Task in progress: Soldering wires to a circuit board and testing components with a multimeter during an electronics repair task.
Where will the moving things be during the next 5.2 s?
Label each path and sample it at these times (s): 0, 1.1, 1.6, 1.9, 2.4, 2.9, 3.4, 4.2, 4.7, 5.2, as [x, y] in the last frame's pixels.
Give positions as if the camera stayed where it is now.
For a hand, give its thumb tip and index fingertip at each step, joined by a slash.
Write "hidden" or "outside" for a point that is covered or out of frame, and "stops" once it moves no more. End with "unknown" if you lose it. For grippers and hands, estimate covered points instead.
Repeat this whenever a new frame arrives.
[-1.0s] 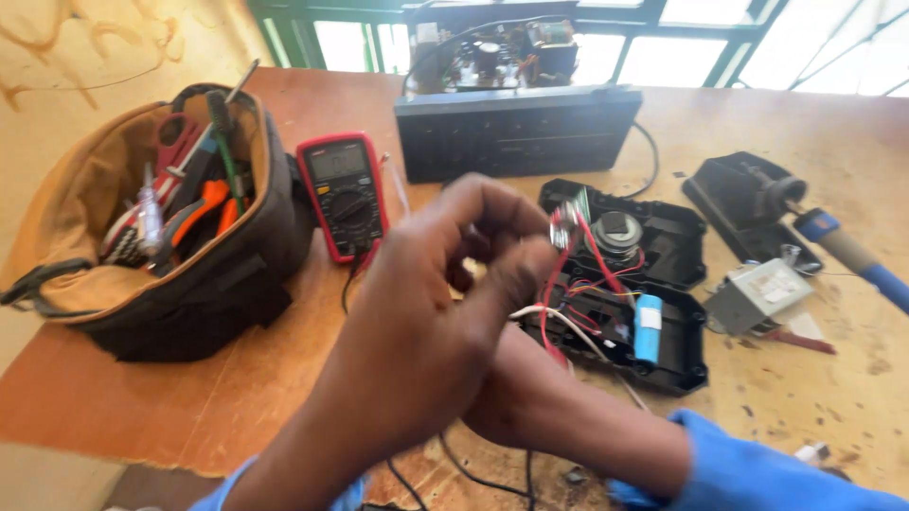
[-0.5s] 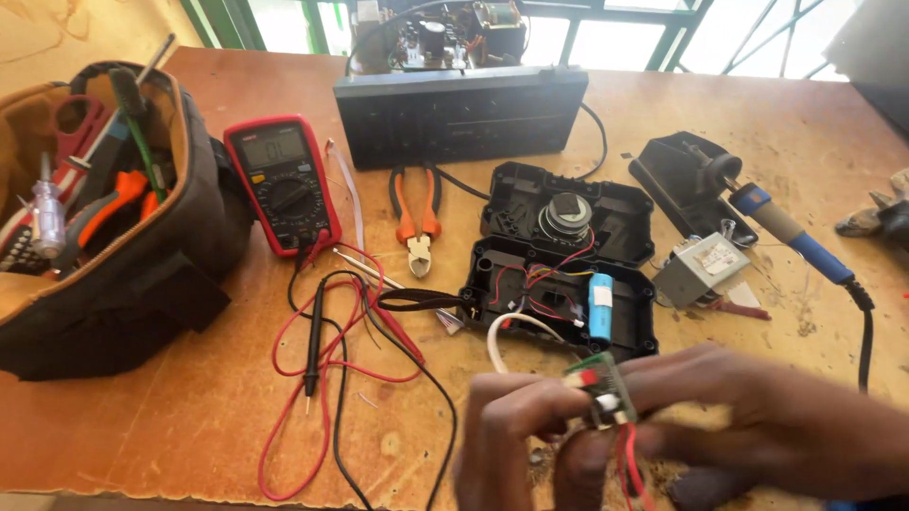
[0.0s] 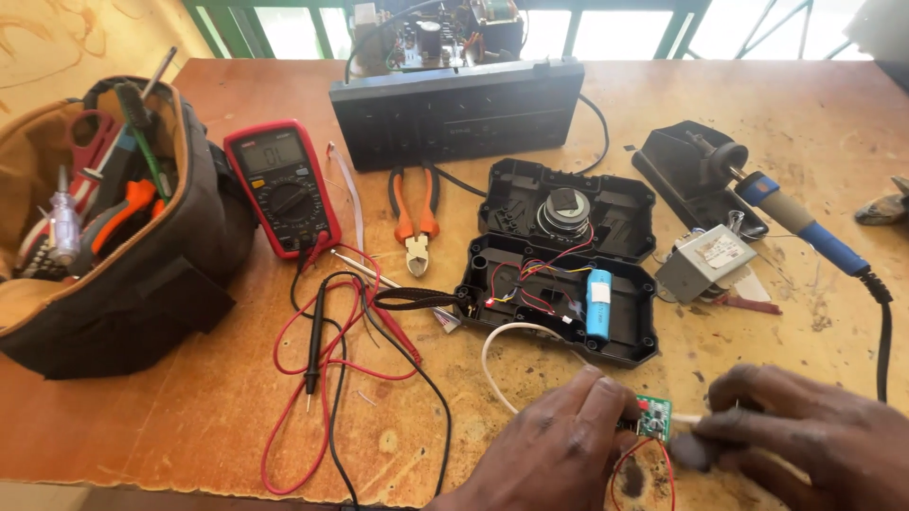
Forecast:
small green circuit board with wires: [652, 417] [572, 406] [573, 388] [593, 373] [569, 391] stops
white USB cable: [514, 328] [603, 376] [619, 383] [634, 391] [611, 395] [608, 374] [615, 378] [622, 380] [599, 352] [594, 346]
open black speaker radio casing: [561, 263] [561, 263] [561, 263] [561, 263] [561, 263] [567, 246] [577, 256] [586, 262] [580, 252] [575, 249]
left hand: [644, 442]/[630, 416] [550, 430]/[550, 398] [568, 402]/[565, 382] [589, 389]/[579, 374] [563, 348]/[560, 348] [532, 315]/[540, 301] [560, 325]/[545, 297] [555, 350]/[536, 289] [567, 311]/[557, 324] [565, 302]/[548, 313]
right hand: [727, 457]/[695, 429] [470, 239]/[502, 231] [594, 326]/[617, 301] [601, 340]/[634, 322] [635, 415]/[651, 405] [647, 410]/[677, 406] [667, 426]/[694, 423] [663, 425]/[663, 413] [627, 400]/[609, 355] [635, 438]/[600, 351]

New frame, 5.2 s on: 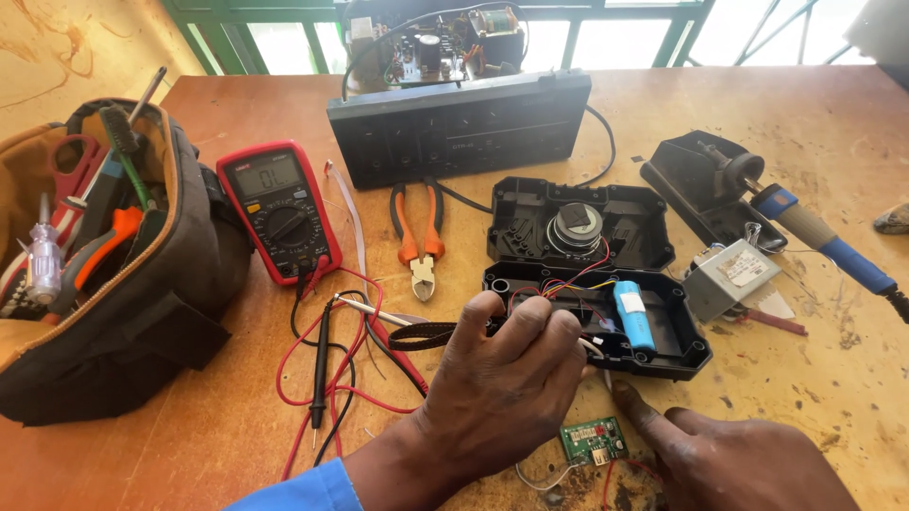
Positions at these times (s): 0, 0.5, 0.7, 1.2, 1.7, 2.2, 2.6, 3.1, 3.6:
small green circuit board with wires: [594, 441] [594, 441] [594, 441] [594, 441] [561, 432] [526, 422] [548, 434] [553, 437] [546, 418]
white USB cable: [608, 378] [627, 392] [638, 401] [650, 401] [632, 393] [626, 387] stops
open black speaker radio casing: [587, 280] [589, 279] [593, 284] [600, 282] [570, 274] [558, 270] stops
blue cylindrical battery with wires: [633, 315] [633, 315] [633, 315] [633, 315] [633, 315] [633, 315] [633, 315] [601, 319] [596, 309]
left hand: [581, 343]/[562, 354] [577, 350]/[553, 365] [583, 367]/[555, 368] [579, 357]/[556, 370] [565, 360]/[543, 356] [502, 424]/[472, 373] [520, 439]/[525, 392] [563, 437]/[539, 410] [530, 390]/[553, 368]
right hand: [654, 474]/[613, 380] [717, 488]/[660, 418] [731, 507]/[676, 419] outside/[695, 450] [746, 492]/[707, 403] [724, 385]/[712, 332] [581, 300]/[541, 257] [581, 294]/[560, 294] [597, 277]/[578, 296]

